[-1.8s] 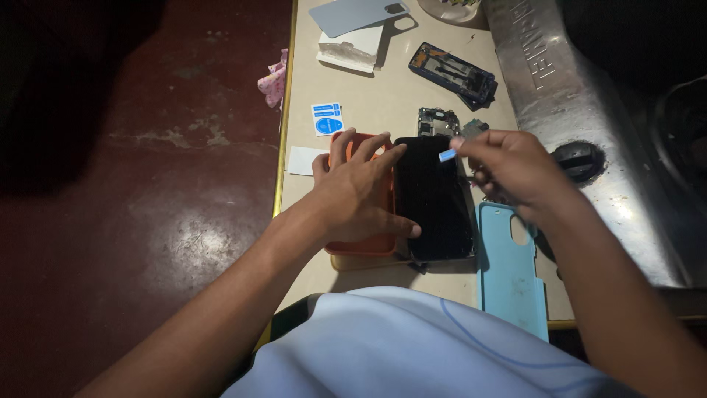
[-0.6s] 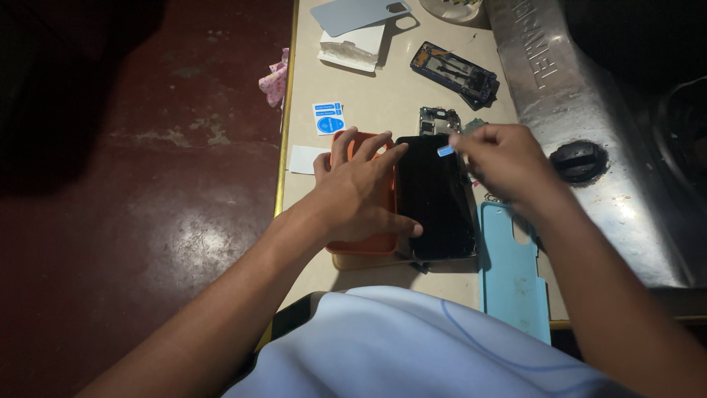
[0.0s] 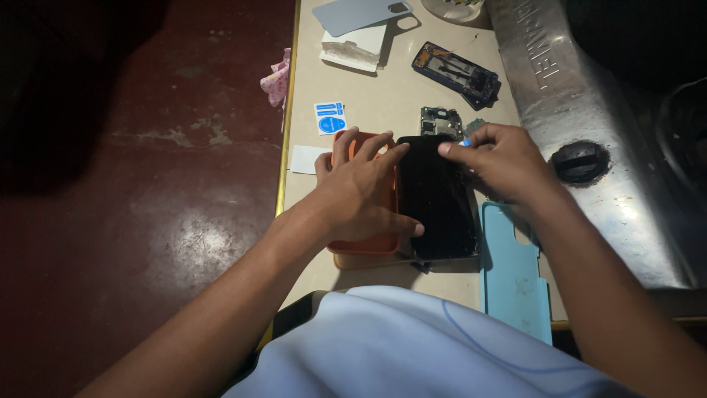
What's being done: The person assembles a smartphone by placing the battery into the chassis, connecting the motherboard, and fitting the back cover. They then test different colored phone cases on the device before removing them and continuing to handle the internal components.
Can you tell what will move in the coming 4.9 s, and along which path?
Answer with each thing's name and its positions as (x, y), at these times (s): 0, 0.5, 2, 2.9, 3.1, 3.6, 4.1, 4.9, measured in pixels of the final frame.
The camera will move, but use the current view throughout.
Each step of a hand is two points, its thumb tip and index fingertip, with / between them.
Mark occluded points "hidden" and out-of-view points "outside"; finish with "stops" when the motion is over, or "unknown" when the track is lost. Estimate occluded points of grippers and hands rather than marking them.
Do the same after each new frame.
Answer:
small blue sticker strip: (464, 144) (445, 148) (437, 105) (315, 86) (307, 86) stops
light blue phone back panel: (360, 13) (360, 13) (360, 13) (360, 13) (360, 13) (369, 6) outside (443, 193)
left hand: (416, 242)/(400, 148) (415, 243)/(399, 149) (431, 115)/(409, 98) (308, 88)/(271, 80) (300, 52)/(262, 54) (335, 7)/(323, 24) outside/(347, 11) (418, 237)/(404, 157)
right hand: (442, 152)/(460, 156) (457, 146)/(467, 159) (474, 109)/(456, 117) (475, 136)/(459, 140) (490, 133)/(473, 135) (490, 139)/(471, 143) (494, 131)/(472, 130) (444, 187)/(459, 151)

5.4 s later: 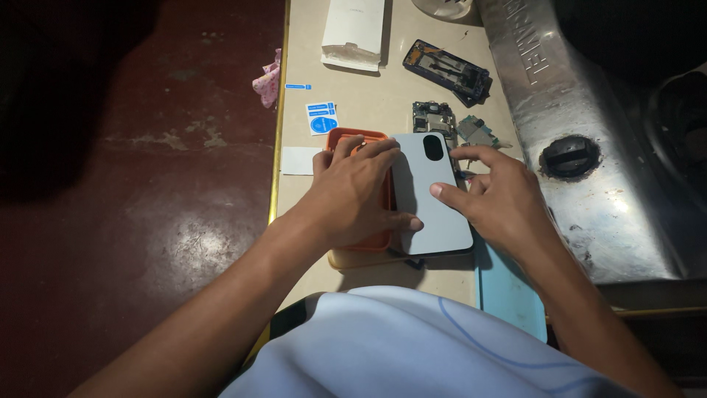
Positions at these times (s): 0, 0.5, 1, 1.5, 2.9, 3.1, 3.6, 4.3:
black smartphone: (431, 191) (431, 191) (431, 191) (431, 191) (431, 191) (431, 191) (431, 194) (451, 164)
light blue phone back panel: (431, 193) (431, 194) (432, 194) (430, 194) (420, 162) (420, 149) (361, 155) (356, 161)
left hand: (416, 236)/(396, 152) (420, 237)/(395, 155) (421, 237)/(393, 153) (420, 235)/(393, 151) (453, 164)/(399, 155) (431, 141)/(421, 156) (346, 131)/(349, 131) (371, 158)/(356, 115)
right hand: (435, 191)/(458, 163) (437, 192)/(458, 173) (437, 190)/(456, 167) (466, 206)/(468, 217) (448, 215)/(457, 208) (445, 183)/(442, 187) (434, 209)/(458, 194) (485, 169)/(464, 170)

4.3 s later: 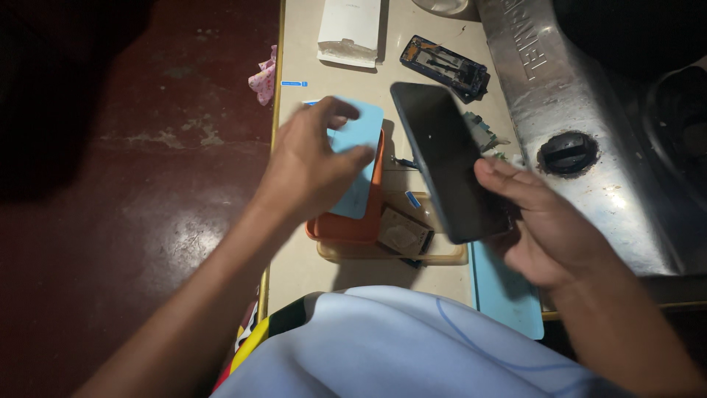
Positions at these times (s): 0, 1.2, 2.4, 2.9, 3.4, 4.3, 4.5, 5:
black smartphone: (450, 161) (417, 175) (389, 168) (381, 166) (381, 170) (373, 161) (372, 160) (405, 171)
light blue phone back panel: (353, 159) (330, 131) stops
disassembled phone chassis with white front: (443, 66) (443, 66) (440, 68) (443, 46) (436, 138) (437, 97) (436, 97) (446, 96)
left hand: (369, 156)/(354, 113) (378, 124)/(384, 126) (381, 133)/(369, 103) (372, 133)/(362, 101) (373, 140)/(354, 103) (362, 130)/(342, 87) (364, 139)/(338, 92) (394, 142)/(386, 132)
right hand: (484, 166)/(462, 167) (439, 199)/(423, 178) (441, 75)/(461, 35) (447, 64)/(460, 40) (465, 130)/(425, 130) (440, 109)/(437, 91) (444, 114)/(434, 91) (452, 115)/(450, 89)

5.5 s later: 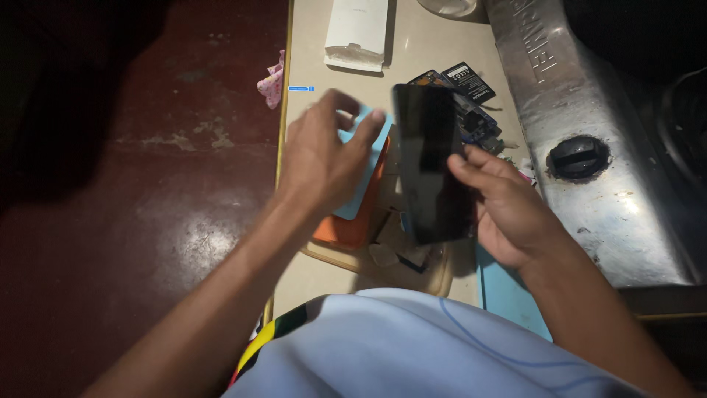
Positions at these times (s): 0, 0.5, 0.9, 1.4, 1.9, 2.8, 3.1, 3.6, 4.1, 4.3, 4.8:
black smartphone: (434, 164) (468, 162) (522, 153) (506, 154) (468, 134) (382, 160) (370, 146) (371, 141) (388, 127) (389, 118) (382, 108)
light blue phone back panel: (365, 160) (357, 146) (356, 154) (390, 124) (362, 134) (365, 230) (352, 222) (343, 221) hidden hidden hidden
light blue phone case: (510, 283) (510, 283) (510, 283) (510, 283) (510, 283) (510, 283) (503, 263) (496, 236) (430, 167) (431, 156) (425, 132)
left hand: (391, 120)/(356, 114) (380, 182)/(329, 122) (353, 155)/(327, 118) (366, 116)/(370, 109) (326, 61)/(388, 102) (385, 127)/(416, 114) (376, 119)/(424, 109) (375, 117)/(389, 124) (393, 80)/(417, 102) (394, 75)/(414, 98) (387, 72)/(379, 67)
right hand: (455, 158)/(433, 149) (485, 154)/(460, 153) (513, 151)/(466, 158) (506, 148)/(454, 158) (473, 134)/(430, 133) (467, 164)/(467, 139) (506, 222)/(508, 197) (513, 166)/(517, 159) (436, 82)/(428, 75) (433, 61)/(420, 60) (422, 110)/(399, 111)

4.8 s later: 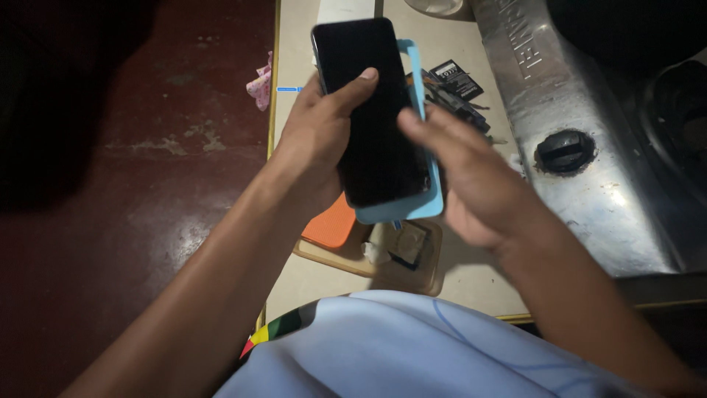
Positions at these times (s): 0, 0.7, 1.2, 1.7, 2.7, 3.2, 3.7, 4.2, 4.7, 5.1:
black smartphone: (371, 113) (389, 124) (396, 125) (407, 123) (438, 125) (451, 119) (446, 110) (402, 117) (397, 118) (420, 106)
light blue phone back panel: hidden hidden hidden hidden (362, 141) (355, 133) (383, 136) hidden hidden hidden
light blue phone case: (402, 135) (382, 132) (385, 130) (395, 128) (360, 135) (354, 129) (380, 132) (379, 115) (391, 123) (416, 113)
left hand: (374, 77)/(368, 72) (356, 48)/(368, 73) (352, 46)/(380, 67) (338, 30)/(369, 54) (325, 45)/(326, 70) (334, 84)/(317, 70) (359, 80)/(341, 71) (378, 54)/(370, 67) (368, 67)/(381, 88) (402, 108)/(396, 143)
right hand: (410, 113)/(388, 115) (406, 130)/(384, 100) (415, 120)/(422, 67) (427, 125)/(408, 82) (445, 150)/(413, 146) (465, 122)/(415, 104) (446, 124)/(413, 113) (402, 129)/(426, 74) (436, 137)/(417, 153) (455, 118)/(437, 139)

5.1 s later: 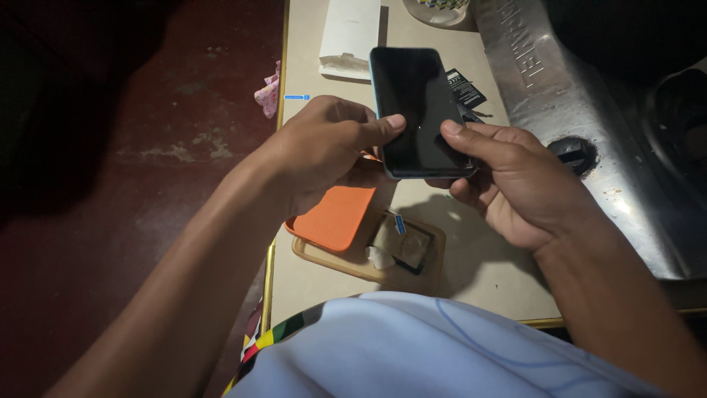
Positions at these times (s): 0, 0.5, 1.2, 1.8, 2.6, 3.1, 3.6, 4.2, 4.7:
black smartphone: (421, 113) (430, 117) (426, 104) (415, 99) (468, 80) (594, 57) (549, 70) (493, 89) (482, 90)
light blue phone back panel: hidden hidden hidden hidden (422, 41) (423, 69) (436, 65) (443, 51) hidden
light blue phone case: (414, 117) (427, 127) (421, 113) (409, 104) (418, 57) (424, 73) (439, 70) (430, 60) (436, 76)
left hand: (403, 115)/(398, 149) (392, 109)/(398, 138) (396, 96)/(400, 126) (403, 118)/(400, 148) (427, 62)/(432, 79) (396, 60)/(404, 79) (440, 90)/(431, 85) (473, 88)/(441, 79) (467, 150)/(459, 123)
right hand: (456, 125)/(438, 145) (465, 110)/(447, 128) (463, 114)/(442, 128) (451, 125)/(425, 130) (497, 34)/(471, 28) (635, 21)/(596, 10) (580, 33)/(550, 19) (521, 38)/(488, 22) (507, 38)/(479, 42)

